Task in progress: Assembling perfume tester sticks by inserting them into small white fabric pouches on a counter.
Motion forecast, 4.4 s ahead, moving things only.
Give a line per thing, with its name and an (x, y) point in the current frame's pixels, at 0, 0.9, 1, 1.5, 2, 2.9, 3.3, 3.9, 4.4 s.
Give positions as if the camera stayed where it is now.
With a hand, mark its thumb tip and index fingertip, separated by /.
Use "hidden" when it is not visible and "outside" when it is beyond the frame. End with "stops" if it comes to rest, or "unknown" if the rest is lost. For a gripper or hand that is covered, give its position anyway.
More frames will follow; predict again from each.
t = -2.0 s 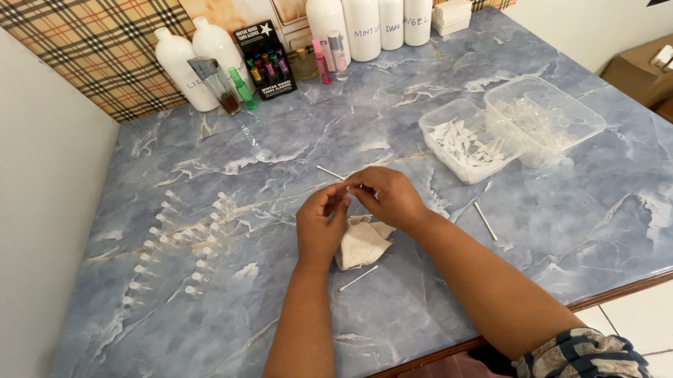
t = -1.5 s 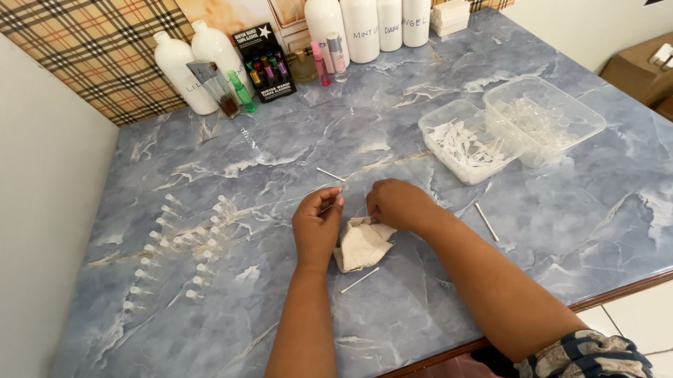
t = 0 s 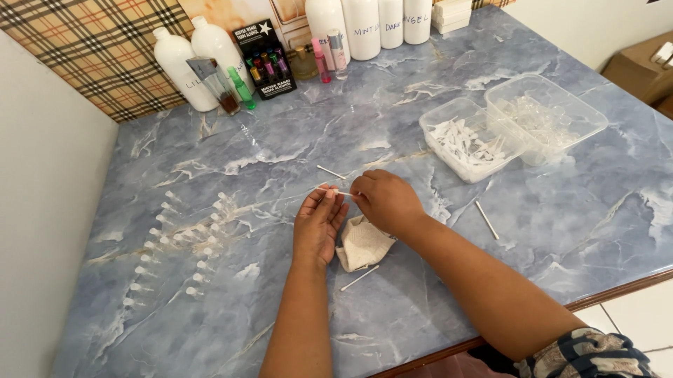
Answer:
cream fabric cloth: (365, 244) (365, 244) (365, 244) (365, 244) (356, 233) (352, 210) (354, 212) (358, 207) (360, 205)
white cotton swab: (343, 193) (345, 194) (346, 194) (367, 206) hidden hidden hidden (378, 207) (378, 207)
left hand: (331, 191)/(328, 188) (333, 192)/(329, 190) (332, 192)/(329, 190) (322, 192)/(317, 187) (329, 193)/(327, 184) (343, 196)/(339, 194) (351, 197)/(344, 194) (356, 204)/(350, 194) (359, 203)/(349, 193)
right hand: (358, 197)/(358, 194) (358, 197)/(359, 195) (358, 197)/(358, 195) (370, 205)/(369, 199) (353, 215)/(351, 206) (351, 184)/(360, 172) (348, 193)/(350, 182) (361, 190)/(360, 186) (363, 188)/(363, 183)

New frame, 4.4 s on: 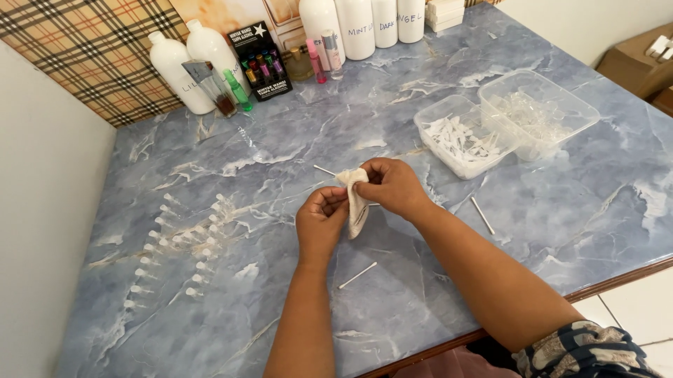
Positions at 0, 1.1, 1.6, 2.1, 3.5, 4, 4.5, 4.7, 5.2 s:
cream fabric cloth: (355, 203) (359, 198) (364, 221) (361, 236) stops
tester stick cap: hidden hidden (328, 183) (333, 192) hidden hidden hidden hidden (346, 182)
left hand: (354, 201)/(345, 191) (348, 195)/(348, 184) (329, 192)/(329, 182) (340, 191)/(338, 186) (354, 199)/(350, 186) (360, 199)/(354, 186) (360, 200)/(353, 187) (358, 200)/(353, 192) (350, 193)/(344, 176)
right hand: (358, 186)/(358, 181) (363, 184)/(361, 172) (364, 212)/(360, 203) (344, 194)/(344, 187) (355, 185)/(349, 182) (355, 186)/(354, 184) (359, 188)/(355, 189) (353, 190)/(350, 189) (350, 200)/(340, 170)

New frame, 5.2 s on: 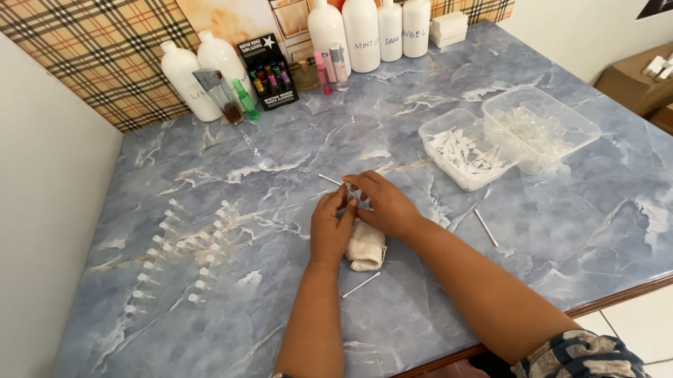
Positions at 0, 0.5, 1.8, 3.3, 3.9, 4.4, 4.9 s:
tester stick cap: (350, 190) (353, 195) (348, 180) (350, 190) (359, 174) (351, 173) (346, 181)
small clear tester vial: (353, 196) (357, 201) (340, 189) (346, 193) stops
left hand: (354, 201)/(348, 184) (356, 202)/(358, 201) (345, 198)/(328, 175) (343, 197)/(340, 186) stops
right hand: (354, 209)/(345, 179) (360, 209)/(348, 185) (355, 196)/(351, 172) (349, 196)/(349, 177) (360, 184)/(356, 161) (354, 189)/(360, 158) (355, 192)/(354, 166)

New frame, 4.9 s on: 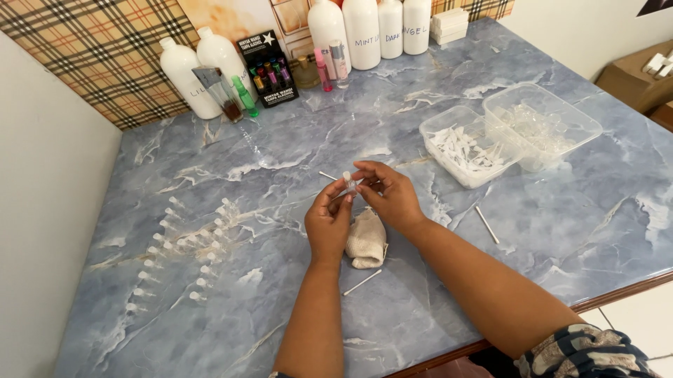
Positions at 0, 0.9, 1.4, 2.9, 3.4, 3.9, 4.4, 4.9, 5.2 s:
tester stick cap: (347, 177) (352, 173) (350, 174) (359, 168) (356, 173) (297, 178) (251, 182) (237, 183) hidden
small clear tester vial: (351, 188) (351, 187) (352, 189) (360, 180) (356, 181) (300, 185) (256, 186) (240, 189) hidden
left hand: (349, 198)/(342, 178) (353, 197)/(339, 179) (347, 195)/(342, 180) (361, 199)/(353, 181) (353, 202)/(348, 186) (303, 206)/(285, 171) (217, 203)/(238, 182) (212, 208)/(234, 185) (210, 208)/(232, 189)
right hand: (356, 189)/(355, 163) (360, 189)/(357, 161) (353, 201)/(351, 167) (356, 183)/(369, 158) (355, 187)/(360, 174) (302, 190)/(302, 178) (259, 192)/(254, 179) (252, 196)/(243, 178) (251, 199)/(236, 175)

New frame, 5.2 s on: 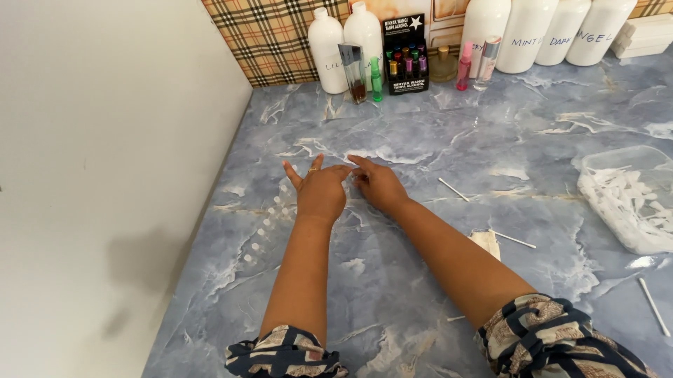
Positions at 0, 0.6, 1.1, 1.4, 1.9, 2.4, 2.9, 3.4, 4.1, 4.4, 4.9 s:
left hand: (328, 187)/(351, 173) (327, 185)/(349, 174) (327, 185)/(347, 173) (339, 178)/(359, 171) (420, 187)/(436, 162) (476, 240)/(477, 207) (481, 243)/(478, 219) (481, 241)/(478, 219) (479, 240)/(477, 218) (479, 239)/(476, 217) (476, 235)/(476, 214)
right hand: (359, 185)/(351, 158) (359, 188)/(348, 158) (359, 189)/(347, 159) (368, 180)/(353, 153) (414, 176)/(405, 147) (482, 235)/(479, 206) (484, 237)/(481, 220) (487, 236)/(482, 222) (484, 235)/(483, 220) stops

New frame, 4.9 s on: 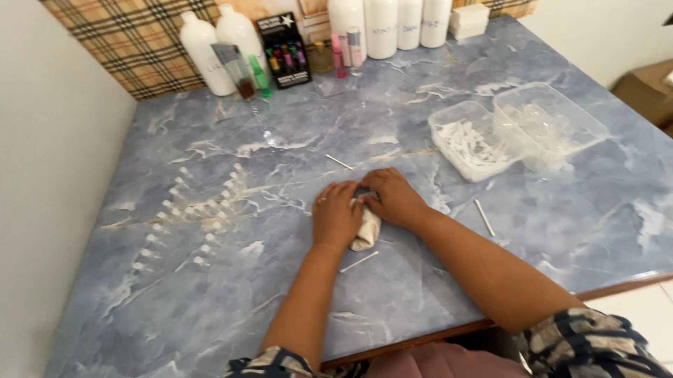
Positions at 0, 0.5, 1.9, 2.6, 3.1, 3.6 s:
small clear tester vial: hidden hidden (547, 118) (510, 78) (375, 141) (362, 161)
left hand: (359, 201)/(357, 184) (438, 118)/(441, 97) (545, 129)/(539, 119) (501, 92)/(514, 67) (376, 154)/(367, 135) (368, 167)/(360, 151)
right hand: (364, 199)/(361, 184) (453, 110)/(449, 95) (547, 134)/(546, 116) (499, 101)/(513, 69) (383, 159)/(377, 134) (369, 169)/(367, 152)

